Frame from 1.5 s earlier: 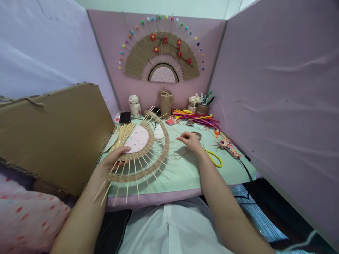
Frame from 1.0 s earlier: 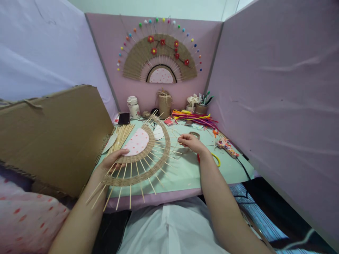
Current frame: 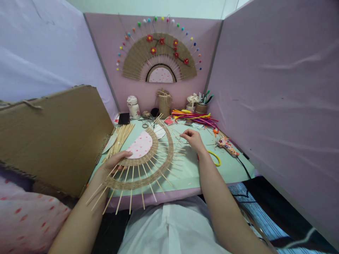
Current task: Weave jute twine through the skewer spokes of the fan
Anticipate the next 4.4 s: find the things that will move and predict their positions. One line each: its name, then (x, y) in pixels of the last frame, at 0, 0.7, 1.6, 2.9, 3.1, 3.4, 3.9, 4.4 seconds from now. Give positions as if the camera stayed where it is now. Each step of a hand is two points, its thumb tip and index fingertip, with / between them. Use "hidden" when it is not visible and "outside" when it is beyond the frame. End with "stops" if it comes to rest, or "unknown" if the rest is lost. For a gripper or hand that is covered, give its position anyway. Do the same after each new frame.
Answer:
half-woven skewer fan with polka-dot center: (147, 155) hidden (157, 166) (154, 175) (152, 173) (153, 172) (153, 174) (155, 176)
jute twine strand: (180, 137) (182, 140) (180, 139) (182, 134) (178, 129) (175, 124) (176, 121) (174, 130)
right hand: (180, 135)/(184, 137) (182, 135)/(184, 138) (176, 134)/(179, 138) (182, 131)/(183, 130) (178, 129)/(179, 127) (177, 126)/(176, 124) (178, 124)/(175, 119) (173, 131)/(175, 127)

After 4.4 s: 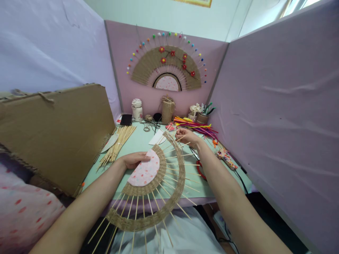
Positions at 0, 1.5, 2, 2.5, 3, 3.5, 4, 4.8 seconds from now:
half-woven skewer fan with polka-dot center: (154, 181) (135, 177) (136, 177) (146, 182) (148, 186) stops
jute twine strand: (176, 136) (182, 134) (176, 133) (170, 132) (164, 131) (170, 132) (164, 137) (163, 133)
left hand: (151, 160)/(153, 160) (128, 128)/(135, 123) (132, 130)/(138, 124) (154, 135)/(161, 133) (160, 140)/(164, 139) stops
right hand: (176, 137)/(178, 134) (186, 133)/(186, 134) unknown

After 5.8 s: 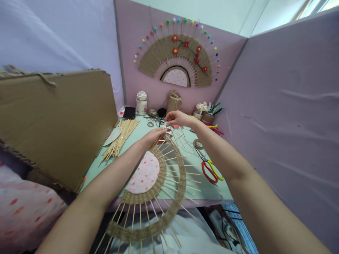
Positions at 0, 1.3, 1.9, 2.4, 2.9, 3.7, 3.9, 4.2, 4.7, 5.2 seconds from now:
jute twine strand: (171, 126) (173, 129) (174, 129) (173, 129) (169, 129) (172, 127) (172, 128) (173, 135) (175, 138) (175, 137)
left hand: (169, 129)/(172, 131) (170, 129)/(170, 131) (170, 128)/(169, 131) (170, 129)/(169, 131) (169, 131)/(167, 131) (164, 131)/(165, 132) (164, 131)/(165, 131) (164, 131)/(165, 131) (167, 131)/(167, 132) (166, 133)/(164, 133)
right hand: (166, 125)/(166, 122) (172, 126)/(171, 125) (172, 126)/(174, 126) (171, 127)/(171, 126) (166, 126)/(166, 126) (169, 124)/(170, 126) (170, 125)/(170, 126) (173, 137)/(172, 137) (177, 140)/(175, 139) (178, 139)/(176, 138)

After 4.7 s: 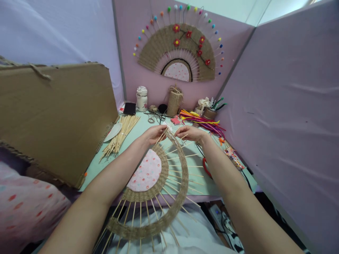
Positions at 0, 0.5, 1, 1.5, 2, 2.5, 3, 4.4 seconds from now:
half-woven skewer fan with polka-dot center: (156, 181) (154, 182) (154, 182) (154, 181) (153, 182) (153, 182) (151, 181) (146, 175)
jute twine strand: (176, 135) (176, 133) (178, 124) (179, 128) (176, 137) (177, 138) (183, 136) (176, 143)
left hand: (167, 127)/(167, 128) (166, 129)/(164, 130) (166, 129)/(164, 129) (162, 125)/(163, 127) (164, 131)/(169, 129) (164, 135)/(169, 128) (162, 134)/(165, 129) (149, 126)/(151, 122)
right hand: (177, 136)/(175, 136) (178, 135)/(177, 134) (180, 123)/(181, 125) (187, 121)/(181, 129) (186, 125)/(174, 138) (190, 127)/(176, 140) (193, 129)/(186, 134) (184, 134)/(175, 143)

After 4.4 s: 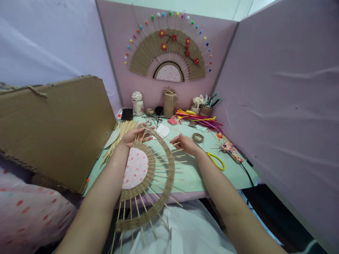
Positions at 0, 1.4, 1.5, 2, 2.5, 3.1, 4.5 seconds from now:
half-woven skewer fan with polka-dot center: (145, 176) (145, 169) (146, 169) (147, 170) (156, 164) (156, 160) (152, 149)
jute twine strand: (172, 143) (172, 140) (172, 142) (171, 144) (177, 140) (178, 138) (178, 134)
left hand: (145, 129)/(146, 125) (138, 127)/(139, 123) (138, 127)/(138, 123) (140, 127)/(141, 124) (150, 140)/(151, 139) (149, 137)/(149, 137) (147, 132)/(146, 134)
right hand: (178, 133)/(171, 143) (180, 129)/(172, 139) (179, 131)/(171, 141) (172, 139)/(170, 145) (178, 138)/(176, 141) (180, 135)/(178, 138) (179, 134)/(178, 135)

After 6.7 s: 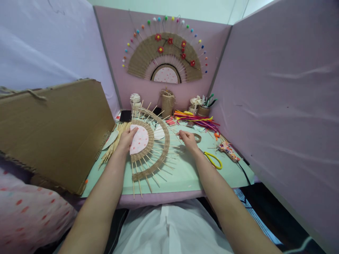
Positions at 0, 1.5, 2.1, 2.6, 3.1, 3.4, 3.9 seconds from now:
half-woven skewer fan with polka-dot center: (148, 144) (149, 140) (148, 138) (148, 137) (148, 136) (151, 138) (158, 134)
jute twine strand: (176, 134) (176, 133) (175, 132) (178, 133) (176, 135) (174, 140) (180, 133)
left hand: (138, 128)/(138, 130) (138, 127)/(138, 128) (134, 126)/(135, 127) (133, 126)/(133, 127) (134, 127)/(134, 128) (137, 128)/(137, 129) (147, 132)/(149, 129)
right hand: (180, 131)/(177, 136) (179, 134)/(178, 134) (179, 134)/(176, 134) (181, 132)/(180, 135) (180, 133)/(177, 136) (173, 141)/(173, 143) (178, 134)/(176, 132)

